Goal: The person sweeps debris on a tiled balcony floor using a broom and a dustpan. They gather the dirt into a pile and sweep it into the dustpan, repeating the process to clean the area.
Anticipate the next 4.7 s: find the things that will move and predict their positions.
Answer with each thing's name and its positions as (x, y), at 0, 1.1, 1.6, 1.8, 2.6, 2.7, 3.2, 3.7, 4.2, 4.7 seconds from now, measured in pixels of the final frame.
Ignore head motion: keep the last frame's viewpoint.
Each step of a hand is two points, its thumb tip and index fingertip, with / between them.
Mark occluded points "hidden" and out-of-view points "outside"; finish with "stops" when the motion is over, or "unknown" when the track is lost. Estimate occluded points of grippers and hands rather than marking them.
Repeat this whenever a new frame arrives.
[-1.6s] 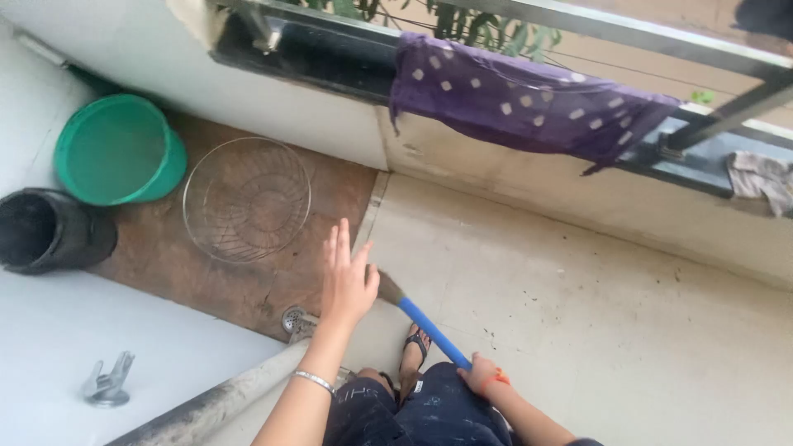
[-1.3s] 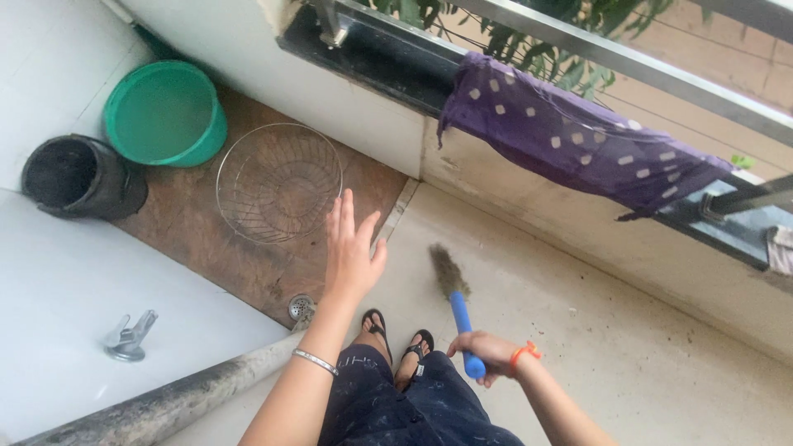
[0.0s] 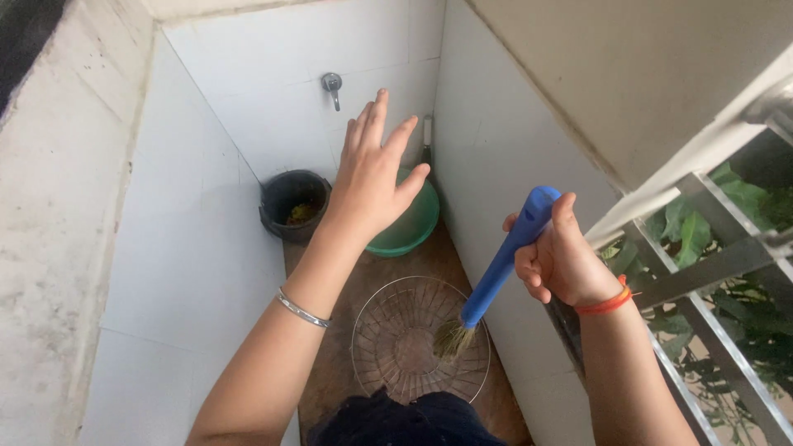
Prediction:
grass broom with blue handle: (491, 282) (426, 207) (417, 219) (430, 240) (454, 272) (456, 281) (497, 301) (576, 354) (754, 363) (704, 437)
blue plastic dustpan: hidden outside (339, 9) (344, 13) (360, 24) (347, 36) (418, 12) (582, 269) (623, 304) (581, 366)
left hand: (425, 171)/(412, 122) (334, 72)/(306, 47) (280, 0)/(261, 9) (295, 18)/(269, 23) (346, 80)/(337, 80) (334, 83)/(322, 81) (341, 41)/(349, 40) (503, 264)/(511, 266) (565, 233)/(602, 200) (546, 310)/(562, 319)
right hand: (583, 194)/(508, 233) (465, 94)/(441, 144) (443, 132)/(439, 164) (453, 146)/(448, 179) (472, 192)/(476, 208) (477, 197)/(483, 215) (539, 198)/(531, 214) (652, 315)/(640, 312) (694, 353)/(720, 341) (673, 413)/(679, 419)

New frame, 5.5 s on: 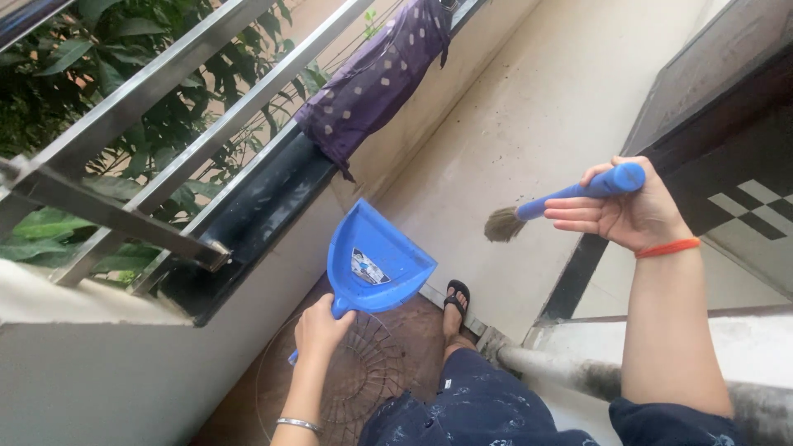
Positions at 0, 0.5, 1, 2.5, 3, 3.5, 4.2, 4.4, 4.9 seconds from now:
grass broom with blue handle: (560, 199) (640, 70) (681, 45) (722, 188) outside (715, 168) (722, 191) (743, 190) (704, 243)
blue plastic dustpan: (374, 264) (476, 150) (537, 88) (673, 146) (644, 194) (707, 197) (698, 216) (683, 231) (655, 239)
left hand: (354, 312)/(336, 304) (461, 187)/(442, 183) (518, 112)/(500, 108) (695, 176)/(659, 185) (679, 224)/(645, 239) (754, 224)/(723, 243) (752, 246)/(722, 260) (733, 260)/(705, 272) (701, 274)/(682, 284)
right hand: (615, 157)/(588, 181) (701, 67)/(662, 79) (709, 86)/(710, 81) outside outside outside outside outside (777, 262)/outside

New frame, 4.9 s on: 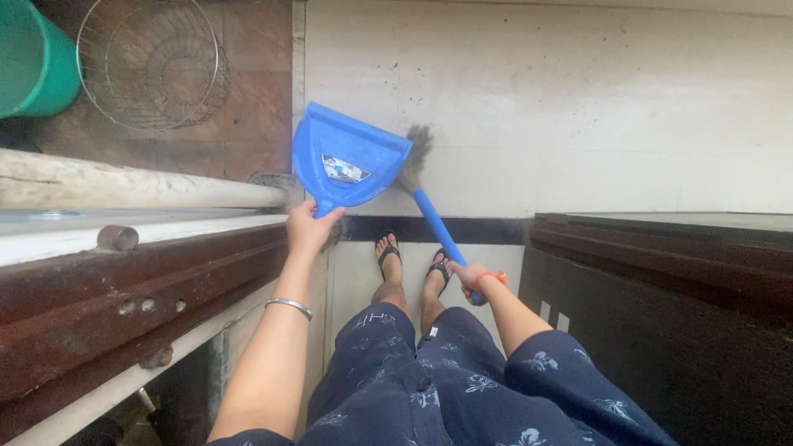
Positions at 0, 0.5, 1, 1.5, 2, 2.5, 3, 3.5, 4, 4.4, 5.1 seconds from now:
grass broom with blue handle: (431, 216) (459, 236) (405, 168) (378, 146) (341, 161) (347, 152) (413, 135) (435, 154) (379, 164) (359, 97) (321, 102)
blue plastic dustpan: (346, 161) (318, 161) (241, 108) (202, 91) (183, 79) (185, 80) (219, 89) (238, 93) (227, 81) (155, 35) (87, 8)
left hand: (342, 211)/(330, 209) (318, 209)/(305, 207) (250, 160)/(242, 165) (222, 139)/(219, 149) (205, 127)/(203, 136) (212, 127)/(213, 138) (243, 137)/(241, 145) (271, 137)/(268, 147) (258, 126)/(254, 135) (185, 82)/(187, 95) (126, 56)/(132, 71)
right hand: (451, 264)/(462, 289) (523, 265)/(542, 260) (477, 214)/(498, 214) (434, 199)/(455, 202) (390, 209)/(408, 210) (387, 203)/(405, 209) (457, 175)/(475, 179) (489, 171)/(507, 168) (433, 180)/(450, 178) (409, 157)/(425, 162) (377, 159)/(396, 165)

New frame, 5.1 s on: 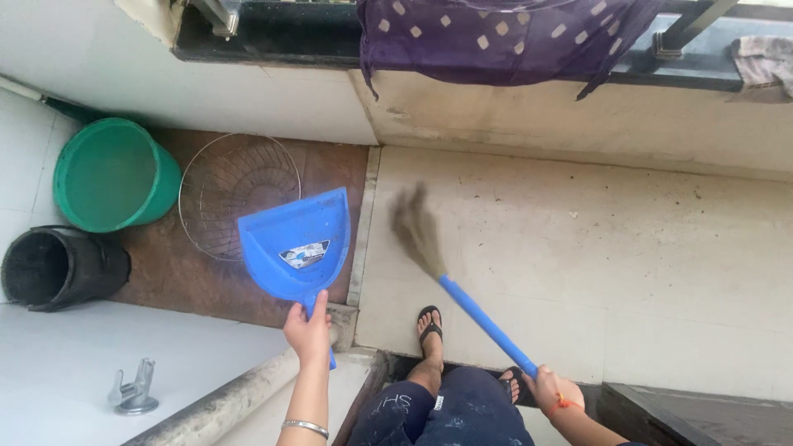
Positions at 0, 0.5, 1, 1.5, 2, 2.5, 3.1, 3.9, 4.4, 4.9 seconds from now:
grass broom with blue handle: (455, 292) (487, 242) (441, 224) (528, 264) (579, 247) (604, 321) (655, 269) (611, 340) (672, 371) (705, 320)
blue plastic dustpan: (299, 249) (303, 238) (312, 230) (349, 227) (408, 223) (454, 228) (523, 211) (631, 188) (679, 210) (742, 216)
left hand: (323, 293)/(322, 301) (324, 286)/(321, 291) (330, 280)/(326, 283) (362, 274)/(357, 279) (419, 273)/(411, 278) (469, 277)/(460, 280) (527, 261)/(508, 263) (600, 218)/(580, 215) (650, 237)/(625, 229) (717, 242)/(692, 237)
right hand: (518, 371)/(535, 378) (498, 304)/(512, 319) (476, 274)/(489, 279) (589, 356)/(608, 368) (621, 308)/(636, 318) (695, 378)/(718, 385) (711, 369)/(722, 380) (590, 409)/(595, 401) (626, 433)/(625, 428) (693, 400)/(699, 391)

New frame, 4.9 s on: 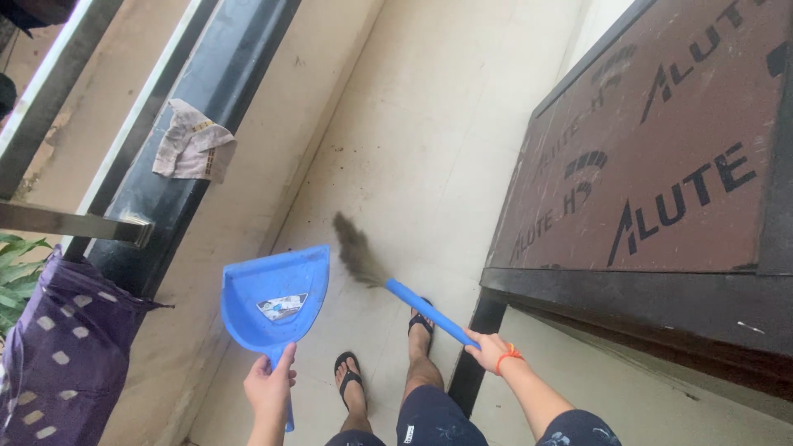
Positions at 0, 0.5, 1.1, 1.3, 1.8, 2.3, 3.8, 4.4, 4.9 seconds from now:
grass broom with blue handle: (404, 294) (481, 239) (384, 287) (395, 275) (432, 168) (387, 130) (380, 87) (427, 24) (416, 126)
blue plastic dustpan: (278, 301) (298, 271) (269, 294) (272, 267) (254, 223) (246, 220) (290, 238) (291, 201) (273, 184)
left hand: (291, 346)/(287, 353) (313, 316)/(309, 326) (291, 339)/(286, 346) (296, 313)/(289, 320) (272, 268)/(267, 279) (276, 252)/(274, 264) (339, 239)/(343, 256) (339, 205)/(342, 218) (326, 186)/(329, 198)
right hand: (470, 348)/(467, 327) (496, 300)/(505, 286) (463, 345)/(455, 321) (468, 343)/(463, 315) (450, 216)/(456, 202) (477, 166)/(470, 146) (455, 79)/(431, 72) (555, 0)/outside (508, 84)/(475, 88)

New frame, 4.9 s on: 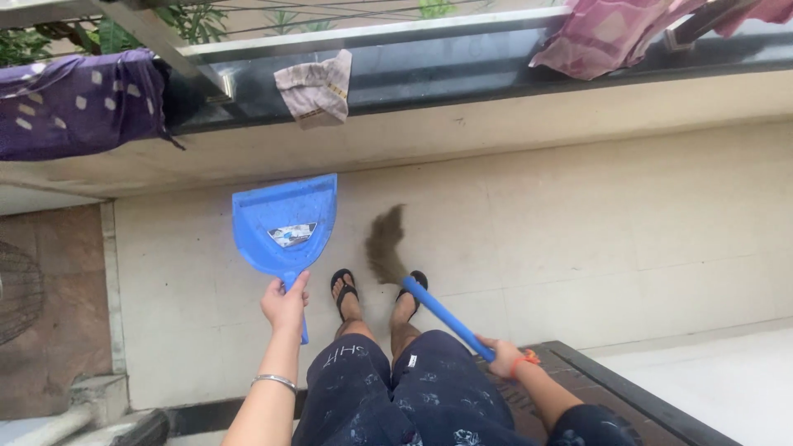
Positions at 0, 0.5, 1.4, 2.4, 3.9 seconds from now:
grass broom with blue handle: (420, 294) (462, 284) (319, 269) (311, 292) (326, 322)
blue plastic dustpan: (286, 228) (283, 243) (210, 264) outside outside
left hand: (307, 273)/(300, 278) (304, 286)/(298, 290) (236, 308)/(229, 313) (313, 441)/outside outside
right hand: (488, 363)/(475, 331) (568, 390)/(547, 347) (371, 316)/(370, 292) (301, 266)/(316, 279) (370, 295)/(381, 275)

